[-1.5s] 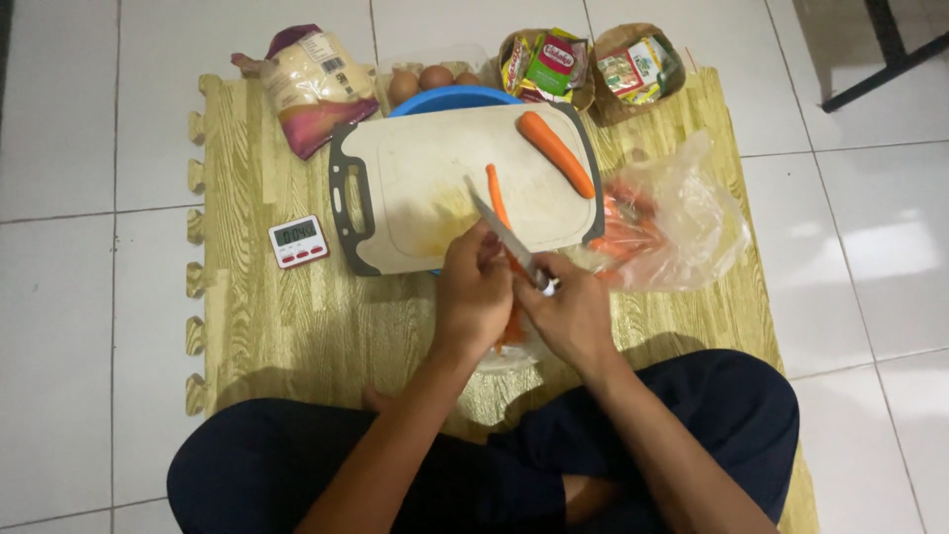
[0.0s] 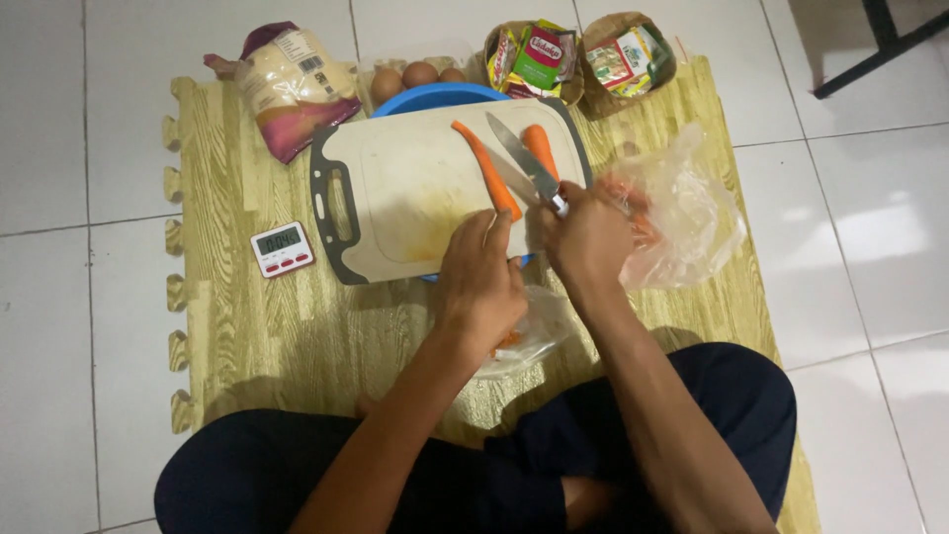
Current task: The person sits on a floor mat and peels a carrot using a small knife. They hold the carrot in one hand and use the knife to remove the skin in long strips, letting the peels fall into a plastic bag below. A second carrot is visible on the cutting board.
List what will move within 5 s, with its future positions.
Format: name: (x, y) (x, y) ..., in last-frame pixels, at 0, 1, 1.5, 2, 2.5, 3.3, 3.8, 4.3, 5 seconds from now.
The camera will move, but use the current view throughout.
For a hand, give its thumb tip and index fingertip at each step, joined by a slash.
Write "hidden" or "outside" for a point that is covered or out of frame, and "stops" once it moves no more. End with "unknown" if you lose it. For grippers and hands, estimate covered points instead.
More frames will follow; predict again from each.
small knife: (531, 168) (555, 346) (517, 374) (515, 370) (517, 371) (512, 347) (508, 348) (512, 343) (517, 341)
tapered carrot with curved tip: (492, 175) (496, 194) stops
thick straight carrot: (544, 160) (503, 363) (517, 373) (516, 372) (515, 365) (503, 356) (482, 358) (494, 369) (500, 361)
left hand: (514, 259)/(505, 212) (514, 351)/(532, 310) (522, 364)/(531, 340) (524, 364)/(525, 354) (519, 362)/(524, 347) (521, 358)/(515, 330) (517, 361)/(506, 337) (524, 374)/(498, 345) (513, 356)/(508, 342)
right hand: (542, 211)/(557, 195) (561, 381)/(572, 368) (535, 393)/(557, 395) (535, 389)/(560, 395) (534, 388)/(561, 404) (533, 369)/(547, 347) (541, 377)/(529, 345) (543, 369)/(523, 339) (542, 369)/(517, 333)

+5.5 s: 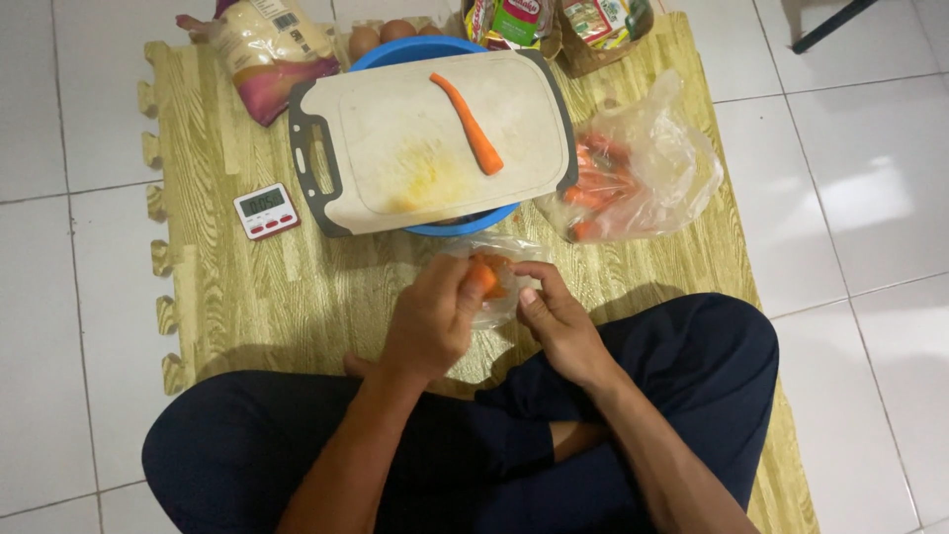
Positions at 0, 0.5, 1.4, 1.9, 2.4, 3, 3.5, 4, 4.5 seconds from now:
small knife: (515, 282) (507, 254) (581, 253) (520, 281) (507, 297) (508, 280) (506, 271) (501, 263) (500, 258)
thick straight carrot: (477, 280) (438, 273) (503, 289) (498, 290) (510, 287) (505, 280) (501, 281) (495, 282) (441, 253)
left hand: (479, 277)/(482, 281) (403, 231)/(439, 228) (506, 292)/(507, 262) (492, 287)/(511, 259) (519, 287)/(530, 281) (512, 290)/(506, 286) (509, 290)/(500, 283) (505, 285)/(502, 281) (452, 240)/(460, 232)
right hand: (527, 289)/(510, 273) (522, 275)/(505, 259) (541, 285)/(531, 260) (541, 307)/(546, 286) (541, 316)/(530, 262) (534, 304)/(518, 258) (531, 299)/(515, 269) (530, 291)/(511, 264) (525, 283)/(503, 277)

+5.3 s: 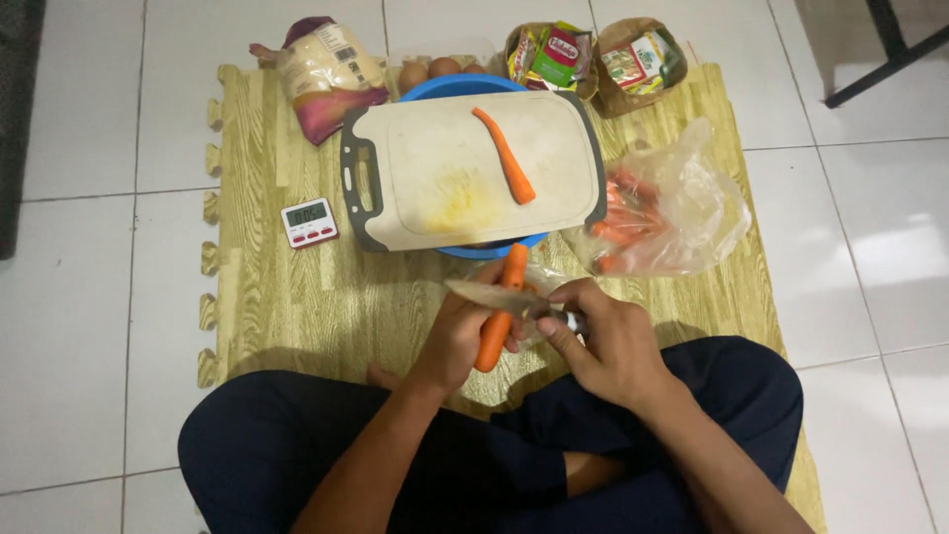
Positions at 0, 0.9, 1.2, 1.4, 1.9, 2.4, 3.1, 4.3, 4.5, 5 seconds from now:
small knife: (513, 301) (515, 307) (520, 304) (524, 302) (532, 297) (532, 301) (527, 312) (562, 277) stops
thick straight carrot: (501, 309) (507, 307) (507, 308) (506, 308) (505, 307) (509, 313) (510, 313) (508, 315) (520, 311) (520, 307)
left hand: (506, 292)/(527, 261) (514, 293)/(534, 257) (508, 296)/(533, 258) (505, 298)/(527, 256) (501, 298)/(524, 268) (514, 295)/(537, 299) (511, 302)/(535, 273) (510, 294)/(521, 271) (515, 309)/(530, 281) (517, 310)/(526, 283)
right hand: (541, 328)/(557, 301) (543, 323)/(556, 316) (547, 319)/(563, 310) (550, 317)/(566, 312) (557, 312)/(576, 311) (563, 321)/(570, 324) (556, 330)/(567, 331) (582, 302)/(566, 321) (528, 322)/(542, 305) (537, 310)/(539, 309)

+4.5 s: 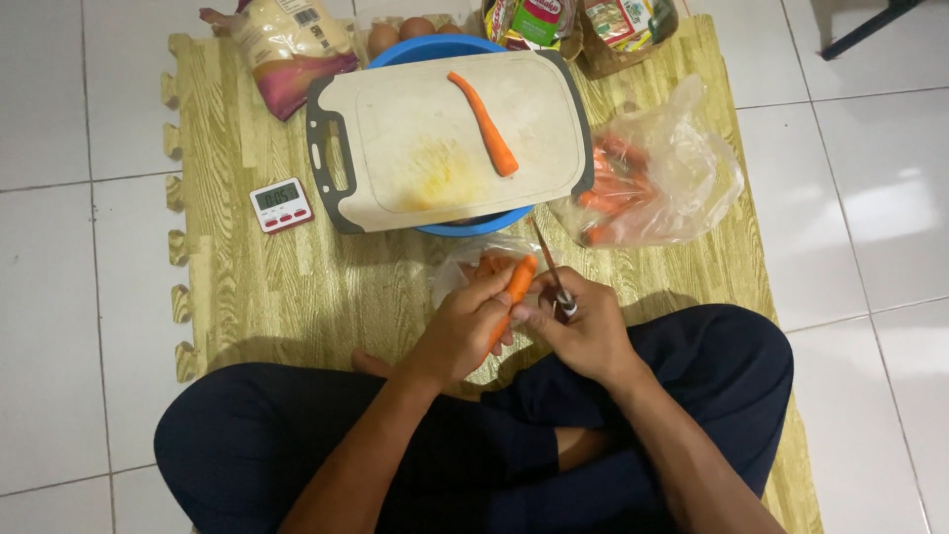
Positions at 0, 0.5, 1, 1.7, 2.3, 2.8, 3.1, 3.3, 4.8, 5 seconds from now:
small knife: (552, 268) (549, 265) (544, 257) (517, 268) (513, 267) (525, 251) (531, 248) (522, 256) (520, 260) (514, 265)
thick straight carrot: (507, 298) (508, 293) (498, 303) (491, 308) (502, 312) (499, 286) (501, 295) (499, 307) (469, 286) (476, 289)
left hand: (501, 297)/(517, 265) (504, 297)/(513, 267) (494, 283)/(509, 251) (494, 282)/(511, 261) (513, 287)/(534, 277) (492, 282)/(499, 251) (499, 283)/(506, 251) (503, 284)/(512, 254) (489, 262)/(476, 239) (503, 267)/(487, 236)
right hand: (516, 310)/(530, 290) (525, 296)/(527, 295) (535, 286)/(535, 280) (542, 291)/(535, 307) (531, 295)/(530, 307) (532, 282)/(536, 309) (530, 285)/(529, 289) (525, 290)/(522, 296) (524, 308)/(523, 312) (517, 309)/(517, 316)

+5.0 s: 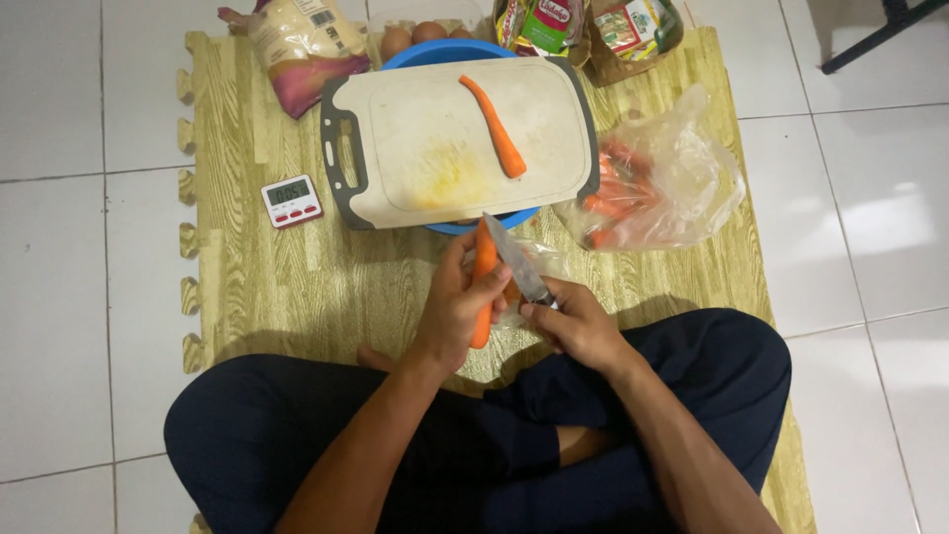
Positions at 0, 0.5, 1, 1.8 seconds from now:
left hand: (512, 265)/(494, 234) (517, 276)/(502, 254) (487, 267)/(474, 256) (505, 286)/(499, 260)
right hand: (522, 307)/(522, 315) (539, 290)/(534, 295) (538, 271)/(562, 313) (510, 285)/(518, 287)

